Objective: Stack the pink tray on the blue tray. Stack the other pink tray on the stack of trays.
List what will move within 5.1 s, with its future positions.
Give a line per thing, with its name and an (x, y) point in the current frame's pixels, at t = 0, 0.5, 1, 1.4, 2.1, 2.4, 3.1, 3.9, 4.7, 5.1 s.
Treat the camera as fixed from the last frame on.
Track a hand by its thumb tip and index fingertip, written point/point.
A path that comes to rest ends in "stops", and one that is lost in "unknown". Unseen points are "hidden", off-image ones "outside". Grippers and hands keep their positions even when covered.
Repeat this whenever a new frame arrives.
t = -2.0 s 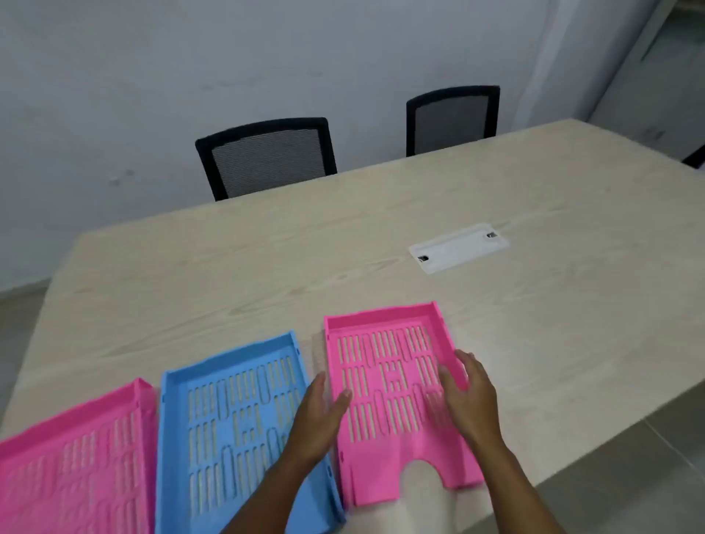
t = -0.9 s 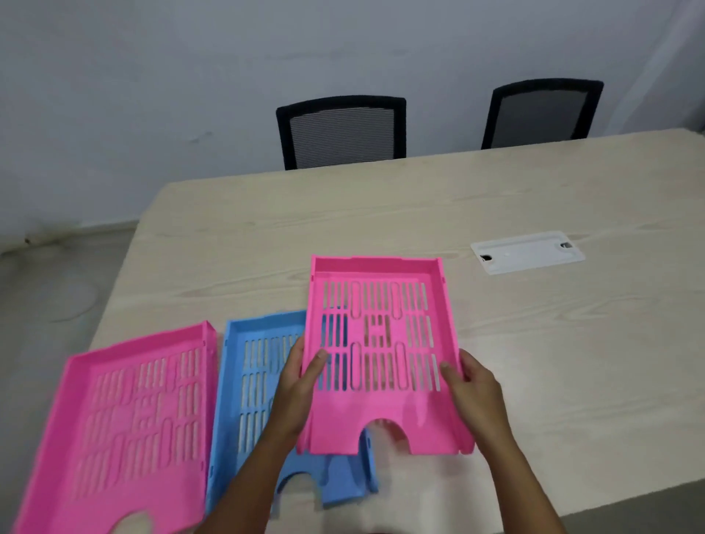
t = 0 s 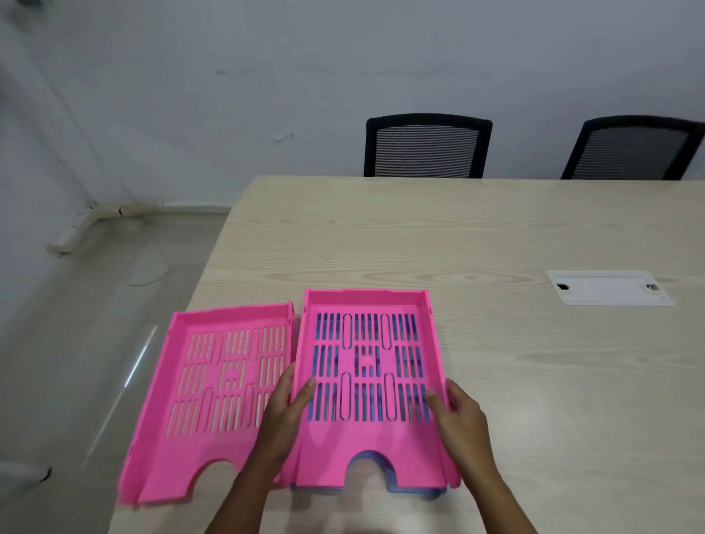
pink plastic letter tray: (222, 391) (222, 391) (222, 391) (222, 391) (229, 388) (213, 378) (317, 335) (370, 360) stops
left hand: (315, 378)/(297, 353) (320, 372)/(300, 349) (311, 380)/(297, 354) (225, 379)/(215, 358) (150, 399)/(148, 389) (124, 395)/(142, 383) (235, 352)/(243, 329) (312, 364)/(307, 346) (299, 356)/(312, 348) (298, 357)/(310, 351)
right hand: (429, 393)/(424, 389) (427, 392)/(423, 386) (421, 382)/(436, 356) (336, 367)/(345, 339) (237, 393)/(279, 361) (241, 378)/(268, 349) (378, 343)/(395, 318) (442, 360)/(454, 340) (432, 357)/(426, 343) (439, 353)/(427, 342)

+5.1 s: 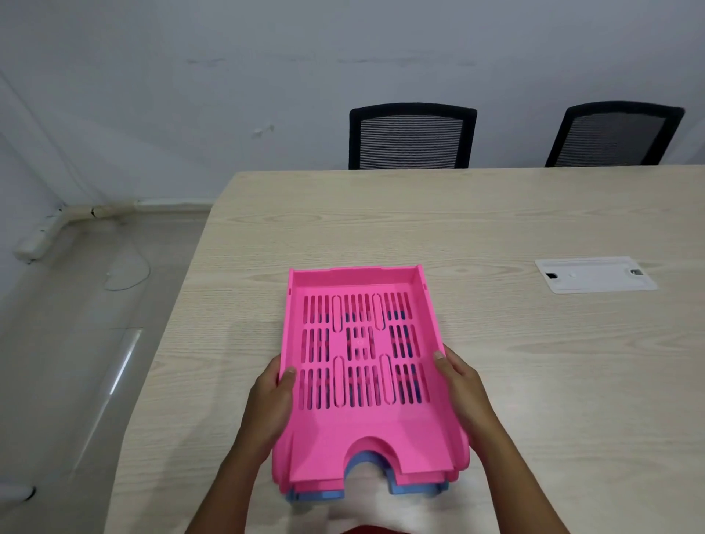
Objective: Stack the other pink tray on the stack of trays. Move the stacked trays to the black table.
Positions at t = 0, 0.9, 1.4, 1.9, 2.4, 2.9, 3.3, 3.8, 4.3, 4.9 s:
pink plastic letter tray: (362, 383) (362, 391) (330, 411) (131, 488) outside outside outside outside outside outside
blue plastic letter tray: (362, 402) (361, 408) (335, 426) (156, 496) outside outside outside outside outside outside
pink plastic letter tray: (361, 361) (359, 373) (326, 394) (112, 476) outside outside outside outside outside outside
left hand: (291, 366)/(302, 358) (309, 408)/(312, 402) (263, 440)/(264, 415) outside outside outside unknown
right hand: (435, 353)/(423, 342) (431, 360)/(410, 368) (391, 373)/(373, 381) (182, 420)/(161, 450) outside outside outside outside outside outside

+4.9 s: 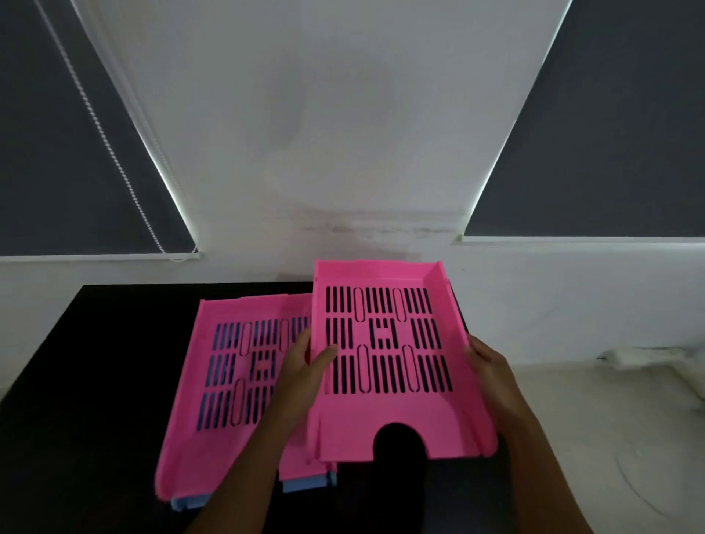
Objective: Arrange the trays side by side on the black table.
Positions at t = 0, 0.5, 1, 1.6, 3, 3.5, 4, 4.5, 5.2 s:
pink plastic letter tray: (256, 383) (256, 383) (256, 383) (256, 383) (130, 415) (145, 405) stops
blue plastic letter tray: (260, 401) (260, 401) (260, 401) (260, 401) (260, 401) (260, 401) (260, 401) (268, 395) (279, 384)
pink plastic letter tray: (387, 350) (416, 384) stops
left hand: (338, 342)/(323, 320) (392, 366)/(363, 357) (387, 365)/(373, 356) (213, 371)/(205, 348) outside/(7, 434) (39, 422)/(12, 405) (200, 423)/(163, 380) (211, 425)/(191, 377) (216, 426)/(202, 375)
right hand: (460, 343)/(443, 337) (484, 374)/(468, 370) (483, 374)/(470, 370) (339, 380)/(349, 363) (109, 427)/(162, 390) (165, 408)/(186, 383) (314, 415)/(363, 402) (332, 415)/(356, 390) (343, 416)/(351, 401)

